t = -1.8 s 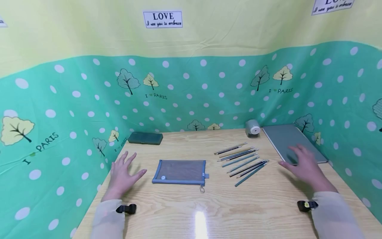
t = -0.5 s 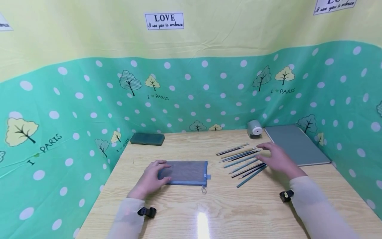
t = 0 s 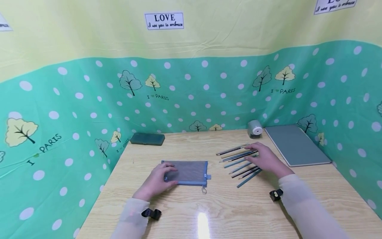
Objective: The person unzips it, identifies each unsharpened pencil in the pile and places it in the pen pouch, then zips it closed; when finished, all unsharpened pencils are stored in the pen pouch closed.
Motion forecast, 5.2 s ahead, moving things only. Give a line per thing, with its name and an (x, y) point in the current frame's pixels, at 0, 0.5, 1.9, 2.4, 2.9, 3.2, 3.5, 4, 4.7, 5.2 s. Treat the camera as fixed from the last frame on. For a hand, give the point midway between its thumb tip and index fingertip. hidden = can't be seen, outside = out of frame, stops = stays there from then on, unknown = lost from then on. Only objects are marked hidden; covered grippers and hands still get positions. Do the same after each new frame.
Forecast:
blue mesh zippered pen pouch: (183, 173) (183, 173) (185, 166) (186, 167) (186, 167) (186, 167) (186, 165) (186, 163) (184, 165) (183, 166)
left hand: (175, 178) (180, 184) (178, 172) (178, 171) (177, 171) (177, 171) (176, 170) (183, 174) (192, 176) (196, 178)
right hand: (244, 153) (229, 157) (211, 168) (208, 169) (207, 169) stops

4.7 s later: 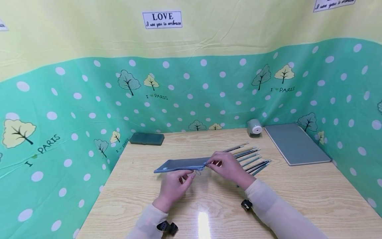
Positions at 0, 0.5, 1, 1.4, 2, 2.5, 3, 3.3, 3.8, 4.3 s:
left hand: (191, 175) (196, 177) (194, 178) (188, 178) (179, 175) (174, 175) (166, 174) (162, 174) (154, 176) (147, 176)
right hand: (205, 167) (204, 167) (204, 168) (204, 169) (209, 166) (213, 165) (216, 163) (217, 163) (217, 166) (218, 167)

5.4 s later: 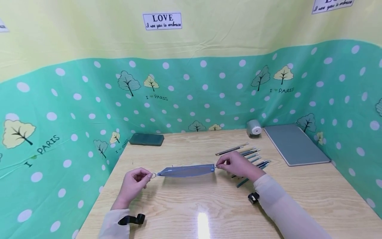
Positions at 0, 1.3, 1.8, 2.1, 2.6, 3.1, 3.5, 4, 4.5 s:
blue mesh zippered pen pouch: (187, 171) (188, 174) (188, 177) stops
left hand: (148, 177) (150, 190) (151, 194) (152, 199) (153, 201) (162, 188) (169, 190) stops
right hand: (216, 168) (216, 174) (216, 178) (217, 179) (216, 180) (220, 171) (228, 160) (235, 154) (238, 153)

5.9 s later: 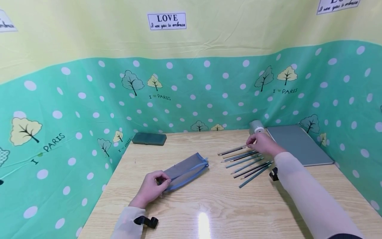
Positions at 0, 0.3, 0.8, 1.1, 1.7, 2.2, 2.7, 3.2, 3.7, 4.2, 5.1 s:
blue mesh zippered pen pouch: (184, 172) (183, 170) (182, 170) (182, 170) (182, 170) (182, 169) (182, 169) (182, 169) (183, 169) (186, 169) (192, 171)
unsharpened natural wood pencil: (233, 149) (233, 149) (232, 148) (232, 148) (231, 146) (229, 141) (225, 140) (221, 149) (217, 154) (208, 161) (198, 173)
left hand: (167, 183) (166, 181) (165, 180) (165, 180) (165, 180) (164, 180) (164, 179) (164, 177) (167, 176) (170, 176) (176, 177)
right hand: (246, 147) (245, 146) (244, 146) (245, 147) (246, 147) (244, 143) (238, 142) (235, 146) (229, 150) (220, 155) (208, 164)

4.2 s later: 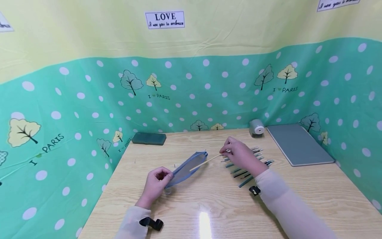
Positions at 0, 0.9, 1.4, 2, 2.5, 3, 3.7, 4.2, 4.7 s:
unsharpened natural wood pencil: (207, 161) (197, 173) (194, 174) (193, 175) (192, 176) (192, 177) (191, 178) hidden hidden
right hand: (220, 155) (208, 163) (204, 167) (201, 169) (201, 171) (201, 172) (201, 171) (202, 169) (206, 164)

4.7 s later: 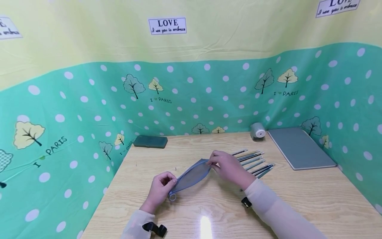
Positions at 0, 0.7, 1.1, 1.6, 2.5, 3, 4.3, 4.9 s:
unsharpened natural wood pencil: (244, 155) (244, 155) (244, 155) (244, 155) (244, 155) (244, 155) (244, 155) (236, 149)
right hand: (207, 167) (226, 149) (231, 147) (237, 146) (245, 148) (246, 151) stops

